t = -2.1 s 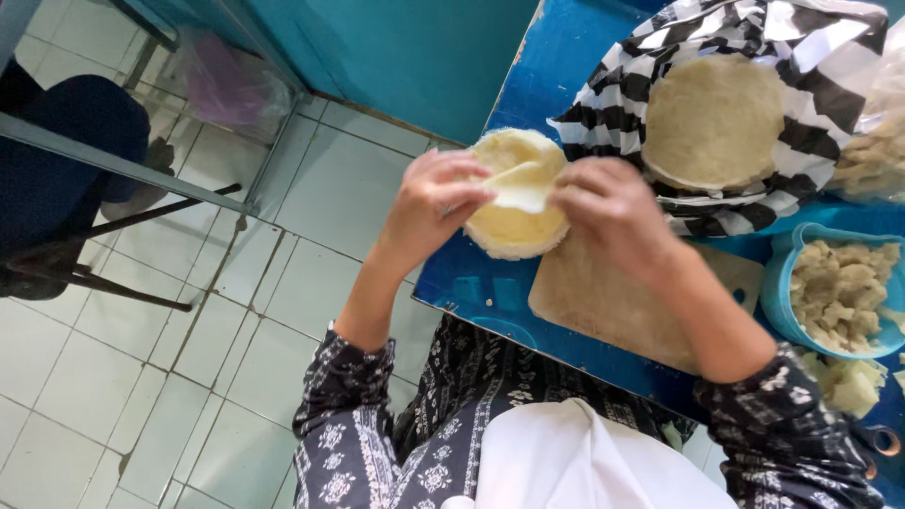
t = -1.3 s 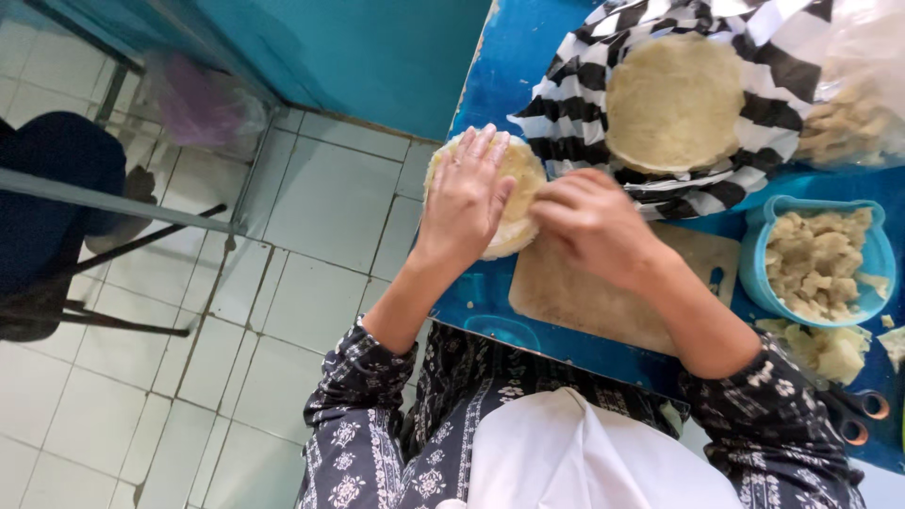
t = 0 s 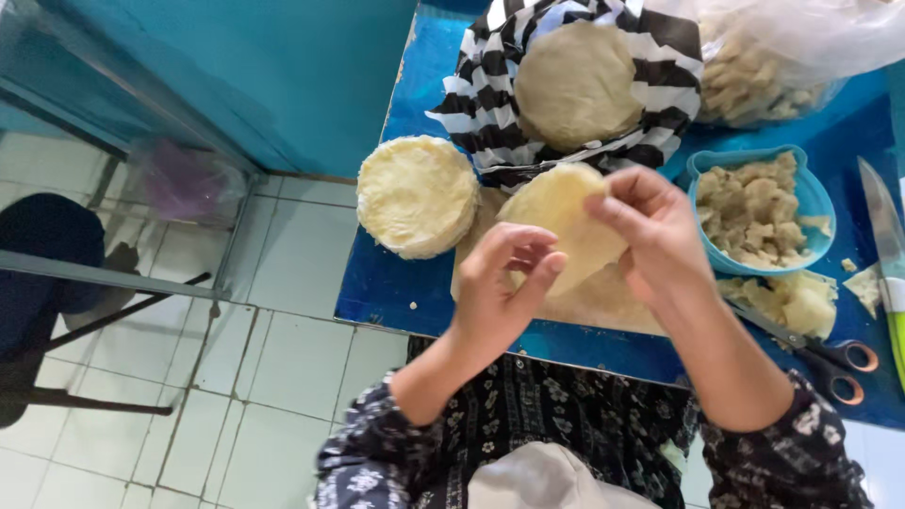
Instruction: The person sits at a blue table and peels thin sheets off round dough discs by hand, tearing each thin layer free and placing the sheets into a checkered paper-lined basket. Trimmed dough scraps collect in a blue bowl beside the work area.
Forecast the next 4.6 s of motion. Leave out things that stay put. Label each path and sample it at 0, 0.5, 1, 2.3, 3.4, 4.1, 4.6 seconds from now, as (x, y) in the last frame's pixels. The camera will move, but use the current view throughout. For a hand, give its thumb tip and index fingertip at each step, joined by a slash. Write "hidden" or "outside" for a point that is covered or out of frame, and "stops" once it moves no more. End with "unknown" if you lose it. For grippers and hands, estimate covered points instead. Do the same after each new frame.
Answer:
thin round dough sheet: (566, 223) (554, 263) (555, 257) (555, 223) (580, 227) (588, 235) (588, 235)
thin round dough sheet: hidden hidden (699, 252) (621, 175) (621, 175) hidden hidden
thin round dough sheet: (577, 85) (577, 85) (577, 85) (577, 85) (577, 85) (616, 36) (583, 148)
left hand: (555, 259)/(546, 243) (559, 283)/(553, 271) (468, 246)/(477, 250) (593, 262)/(578, 241) (621, 264)/(606, 256) (567, 136)/(567, 100) (558, 126)/(576, 103)
right hand: (592, 199)/(595, 192) (570, 284)/(576, 272) (796, 251)/(757, 207) (601, 278)/(597, 267) (626, 268)/(633, 262) (658, 20)/(659, 21) (588, 123)/(577, 132)

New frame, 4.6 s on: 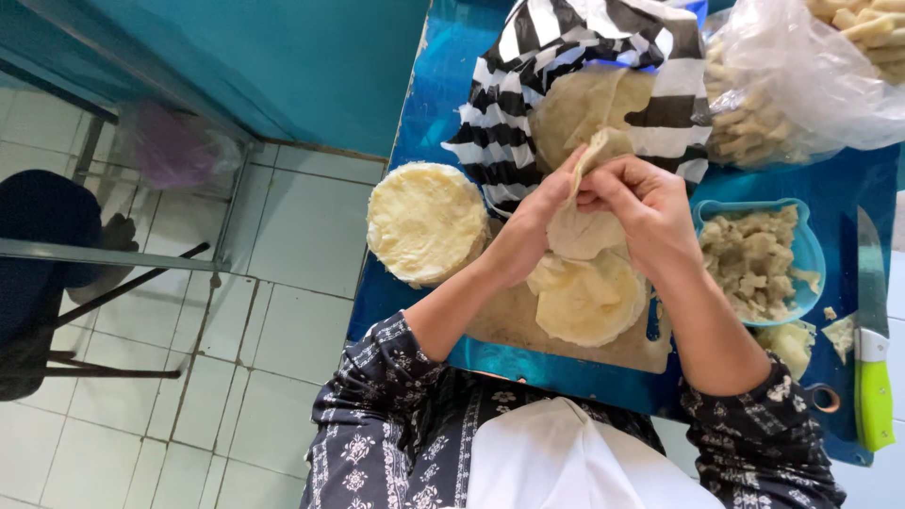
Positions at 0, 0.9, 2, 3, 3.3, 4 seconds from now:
thin round dough sheet: (591, 198) (538, 133) (600, 286) (550, 314) (566, 330) (576, 318)
thin round dough sheet: hidden (720, 120) (612, 150) stops
left hand: (569, 179)/(588, 146) (464, 124)/(486, 110) (599, 309)/(593, 294) (539, 325)/(539, 320) (550, 335)/(552, 330) (514, 314)/(516, 314)
right hand: (599, 178)/(587, 183) (829, 141)/(809, 135) (595, 345)/(613, 313) (561, 374)/(562, 352) (579, 335)/(575, 328) (645, 321)/(636, 319)

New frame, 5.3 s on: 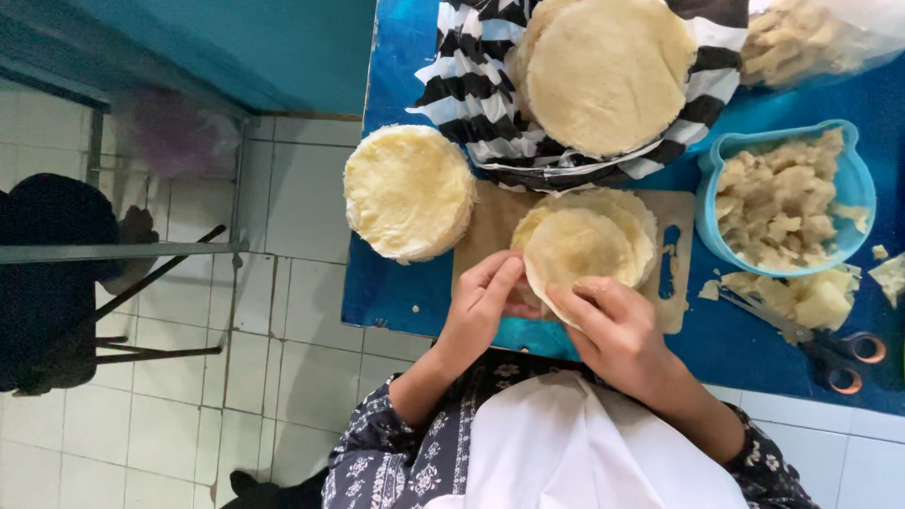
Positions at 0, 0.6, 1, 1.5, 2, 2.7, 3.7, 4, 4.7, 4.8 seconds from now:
thin round dough sheet: (577, 257) (587, 288) (596, 291) (605, 295) (641, 351) (638, 315) (602, 330) (604, 324) (432, 241) (528, 228)
left hand: (517, 267)/(534, 261) (570, 307)/(571, 292) (581, 318)/(580, 282) (585, 326)/(597, 309) (603, 325)/(614, 297) (599, 307)/(607, 294) (584, 316)/(589, 305) (570, 302)/(578, 292) (424, 240)/(435, 227) (556, 288)/(566, 269)
right hand: (565, 311)/(551, 289) (612, 292)/(608, 286) (588, 335)/(584, 327) (619, 302)/(617, 291) (697, 368)/(659, 357) (661, 305)/(657, 297) (633, 324)/(626, 318) (620, 326)/(624, 310) outside outside

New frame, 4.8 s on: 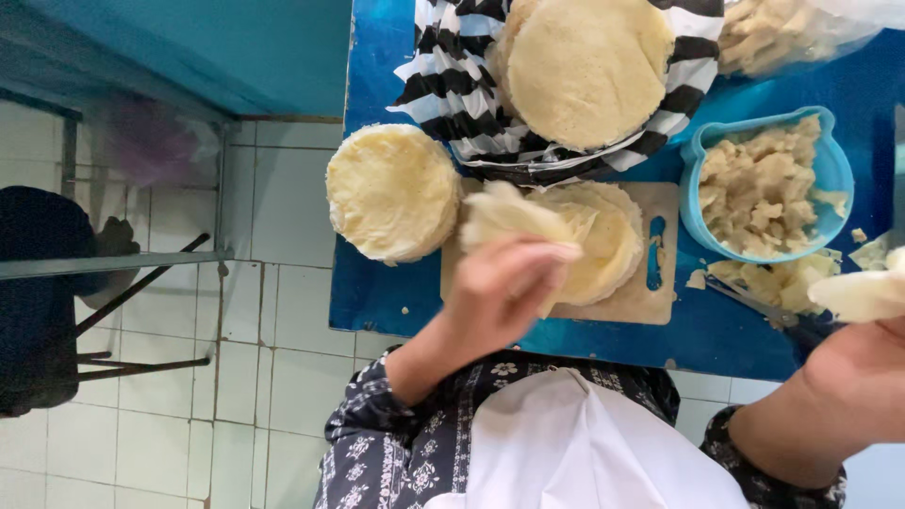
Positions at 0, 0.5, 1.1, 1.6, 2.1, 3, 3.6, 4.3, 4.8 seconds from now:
thin round dough sheet: (512, 219) (566, 234) stops
thin round dough sheet: (588, 72) (588, 72) (566, 166) (576, 214) (451, 223) (608, 290) (592, 290) (584, 265) (605, 270)
thin round dough sheet: hidden hidden hidden hidden (828, 168) (586, 84) stops
left hand: (544, 281)/(553, 262) (535, 332)/(551, 304) (520, 194)/(549, 172) (545, 221)/(553, 207) (429, 209)/(446, 180) (557, 262)/(583, 243) (549, 277)/(559, 276) (594, 298)/(596, 281) (546, 262)/(557, 261)
right hand: outside (585, 239)/(594, 226) (594, 239)/(590, 216) (624, 227)/(625, 223) outside (667, 267)/(648, 265) (630, 279)/(624, 265) (611, 284)/(620, 263) (682, 275)/(674, 272)

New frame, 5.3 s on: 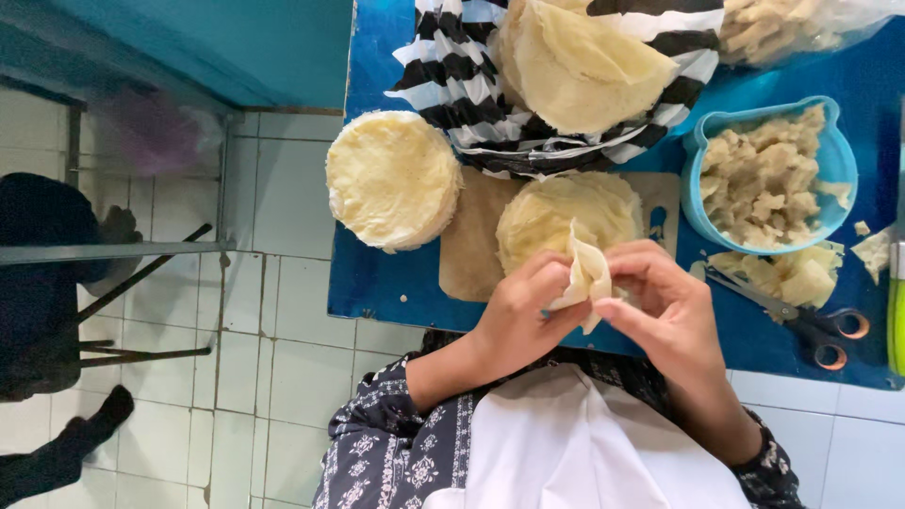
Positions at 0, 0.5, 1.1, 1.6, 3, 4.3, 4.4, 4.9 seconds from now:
thin round dough sheet: (584, 276) (584, 275) (437, 284) (528, 338) (506, 267) (568, 251) (568, 251) hidden
thin round dough sheet: (591, 68) (591, 68) (591, 68) (591, 68) hidden (600, 104) (603, 121) (571, 238)
left hand: (588, 304)/(574, 285) (477, 255)/(479, 251) (409, 258)/(435, 248) (515, 336)/(534, 310) (479, 260)/(496, 242) (541, 236)/(531, 193) (521, 219)/(525, 178) (529, 267)/(538, 250)
right hand: (598, 305)/(599, 272) (718, 272)/(689, 254) (893, 325)/outside (625, 504)/(601, 471) (681, 304)/(691, 269) (659, 98)/(676, 116) (646, 146)/(658, 154) (601, 283)/(605, 272)

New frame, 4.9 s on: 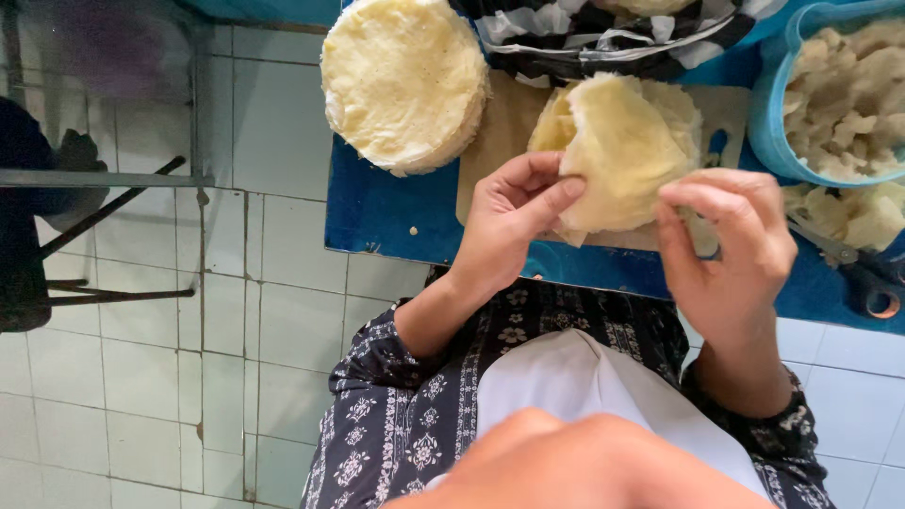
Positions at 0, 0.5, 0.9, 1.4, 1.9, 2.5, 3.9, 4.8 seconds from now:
thin round dough sheet: (619, 153) (617, 158) (629, 178) (635, 183) (654, 193) (491, 165) (609, 209) (635, 226)
left hand: (568, 186)/(577, 167) (579, 218)/(590, 205) (582, 222)/(589, 210) (589, 193)/(600, 168) (447, 177)/(474, 156) (458, 175)/(467, 141) (582, 233)/(589, 223) (407, 180)/(415, 192)
right hand: (656, 203)/(669, 186) (610, 223)/(626, 204) (648, 207)/(651, 200) (680, 197)/(671, 190) (902, 204)/(869, 162) (612, 229)/(607, 195) (602, 239)/(615, 218) (846, 222)/(817, 204)

